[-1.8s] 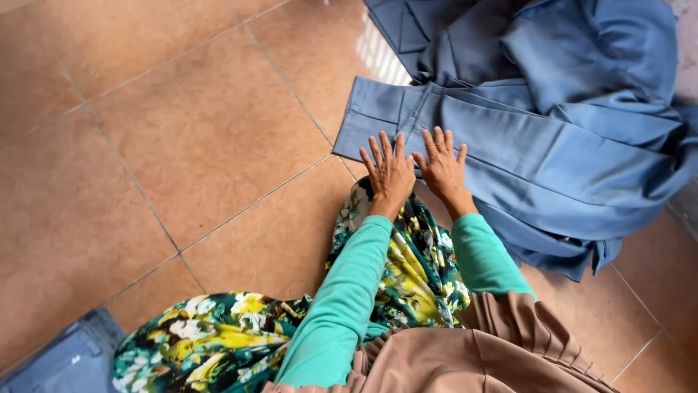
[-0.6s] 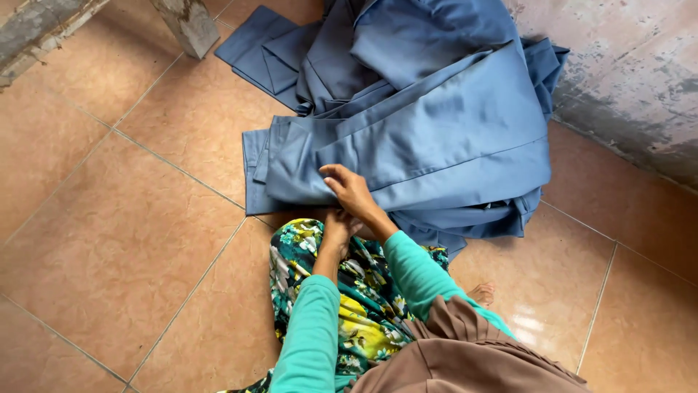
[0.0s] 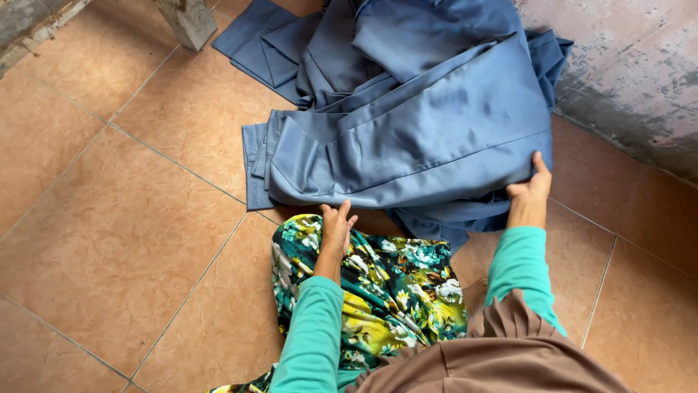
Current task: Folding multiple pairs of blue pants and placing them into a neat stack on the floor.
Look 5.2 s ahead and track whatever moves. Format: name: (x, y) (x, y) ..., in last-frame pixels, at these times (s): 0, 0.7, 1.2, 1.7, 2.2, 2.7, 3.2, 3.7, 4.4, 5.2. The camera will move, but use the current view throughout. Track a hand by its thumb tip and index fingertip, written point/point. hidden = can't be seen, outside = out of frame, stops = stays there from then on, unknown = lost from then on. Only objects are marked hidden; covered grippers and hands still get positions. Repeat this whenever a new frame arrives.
blue pants: (404, 144) (348, 158) (319, 172) (309, 172) (296, 180) (293, 185) (237, 211) (203, 248) (141, 318) (119, 335)
left hand: (348, 198)/(320, 205) (315, 197)/(288, 172) (254, 198)/(237, 205) (234, 206)/(243, 210) (206, 244)/(221, 243) (206, 254)/(228, 252) (162, 317)/(182, 313) (184, 331)/(212, 330) outside (89, 388)/(117, 364)
right hand: (539, 147)/(532, 151) (346, 223)/(329, 206) (366, 204)/(375, 194) (348, 155)/(359, 149) (241, 245)/(240, 232) (240, 272)/(222, 253) (239, 280)/(221, 280) (223, 315)/(204, 316) (225, 316)/(210, 318) (224, 296)/(225, 288)

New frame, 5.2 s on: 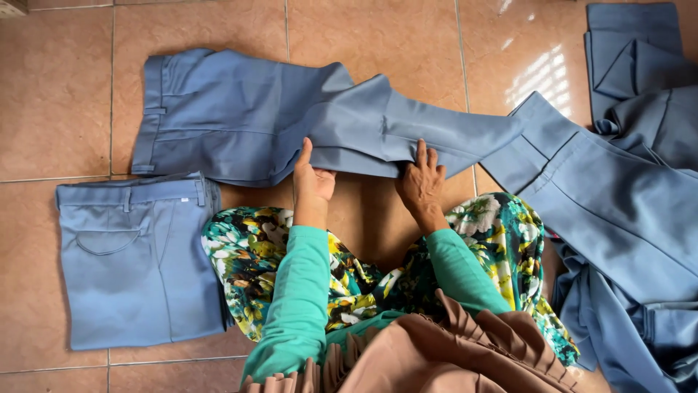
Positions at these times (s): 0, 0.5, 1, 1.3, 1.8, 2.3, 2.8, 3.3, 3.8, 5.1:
blue pants: (327, 122) (277, 111) (296, 120) (291, 128) (288, 126) (291, 133) (288, 137) (288, 137) (330, 132) (385, 147)
left hand: (304, 134)/(313, 138) (236, 118)/(251, 121) (225, 139)/(239, 132) (255, 168)/(226, 187) (297, 175)/(297, 166) (293, 172)/(295, 169) (297, 183)/(300, 184) (309, 197)/(308, 194) (366, 188)/(367, 187) (438, 205)/(436, 206)
right hand: (404, 177)/(409, 173) (423, 141)/(422, 138) (462, 151)/(450, 159) (462, 161)/(457, 152) (431, 169)/(447, 166) (443, 170)/(454, 170) (449, 173)/(460, 173) (433, 166)/(457, 160) (519, 144)/(529, 143) (616, 116)/(615, 108)

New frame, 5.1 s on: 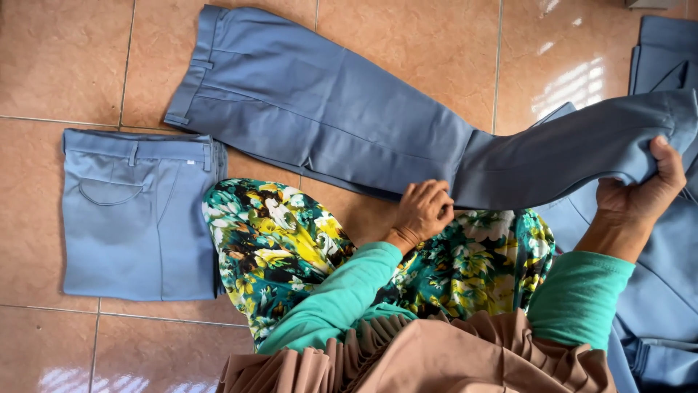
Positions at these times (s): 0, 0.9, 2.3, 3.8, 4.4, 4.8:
blue pants: (404, 136) (406, 115) (416, 116) (414, 129) (406, 131) (372, 136)
left hand: (448, 204)/(446, 204) (473, 190)/(474, 181) (397, 186)/(398, 159) (354, 160)/(345, 156) (359, 173)/(339, 166) (337, 164)/(333, 160)
right hand: (656, 138)/(655, 130) (541, 98)/(567, 72) (525, 150)/(541, 146) (420, 187)/(431, 155) (401, 211)/(416, 161) (393, 211)/(392, 164)

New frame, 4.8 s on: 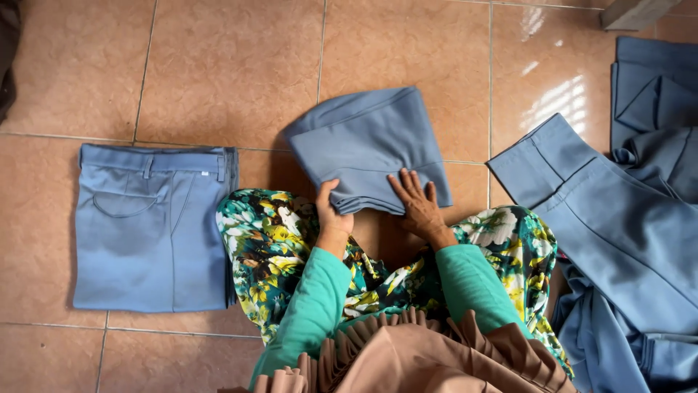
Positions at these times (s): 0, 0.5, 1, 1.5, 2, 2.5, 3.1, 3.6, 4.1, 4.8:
blue pants: (371, 151) (381, 128) (389, 142) (381, 154) (352, 156) (122, 166) (141, 237) (149, 236) (149, 243) (149, 243)
left hand: (338, 177)/(334, 173) (402, 140)/(398, 125) (352, 180)/(373, 185) (352, 183)/(341, 183) (308, 172)/(301, 157) (87, 231)/(54, 229) (123, 292)/(102, 307) (161, 304)/(142, 316) (153, 225)/(124, 222) (198, 189)/(170, 178)
right hand: (393, 222)/(390, 176) (396, 183)/(399, 180) (409, 175)/(399, 181) (427, 171)/(411, 179) (417, 139)/(419, 139) (189, 114)/(192, 94) (205, 212)/(221, 185) (194, 210)/(215, 195) (212, 168)/(214, 145) (221, 193)/(202, 169)

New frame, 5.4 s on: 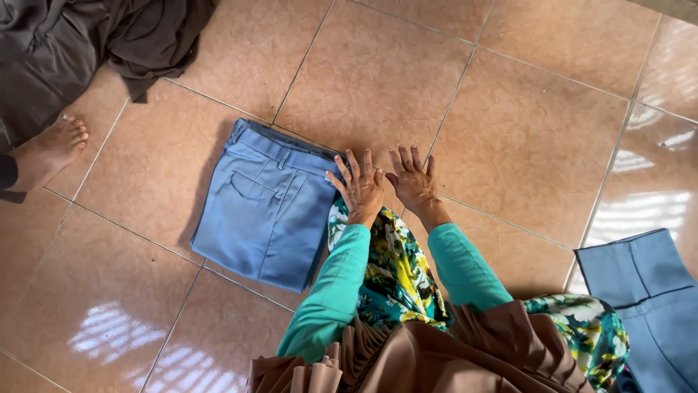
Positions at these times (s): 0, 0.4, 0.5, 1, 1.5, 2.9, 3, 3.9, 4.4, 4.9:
blue pants: hidden hidden hidden hidden outside outside outside outside (668, 334) (533, 220)
left hand: (379, 169)/(366, 149) (406, 174)/(395, 154) (428, 179)/(421, 155) (494, 195)/(492, 171) (620, 281)/(632, 256) (629, 381)/(620, 359) (608, 376)/(602, 355) (692, 262)/(638, 260) (578, 201)/(546, 205) (402, 152)/(391, 164)
right hand: (385, 175)/(390, 150) (416, 180)/(424, 156) (438, 184)/(449, 162) (505, 202)/(521, 183) (624, 281)/(647, 275) outside outside (595, 294)/(611, 279) (594, 297)/(606, 290) (492, 242)/(494, 229)

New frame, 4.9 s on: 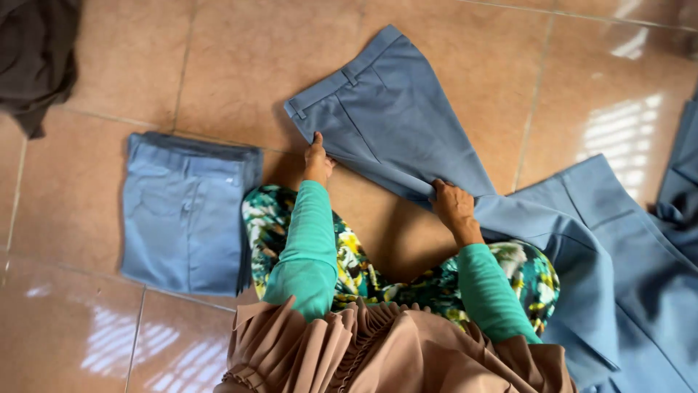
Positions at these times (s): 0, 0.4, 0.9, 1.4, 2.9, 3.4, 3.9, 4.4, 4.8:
blue pants: (453, 175) (407, 178) (398, 169) (372, 156) (295, 116) (310, 136) (316, 127) (334, 136) (429, 152)
left hand: (319, 125)/(317, 139) (270, 143)/(274, 157) (363, 178)/(364, 189) (318, 131)/(320, 137) (293, 99)/(304, 96) (262, 146)/(272, 146) (315, 174)/(277, 173) (384, 179)/(380, 162) (474, 221)/(480, 198)
right hand: (432, 200)/(433, 186) (408, 202)/(417, 188) (405, 215)/(410, 195) (416, 231)/(427, 201) (476, 178)/(472, 174) (438, 225)/(435, 211) (457, 187)/(489, 184) (521, 177)/(531, 172) (655, 195)/(667, 176)

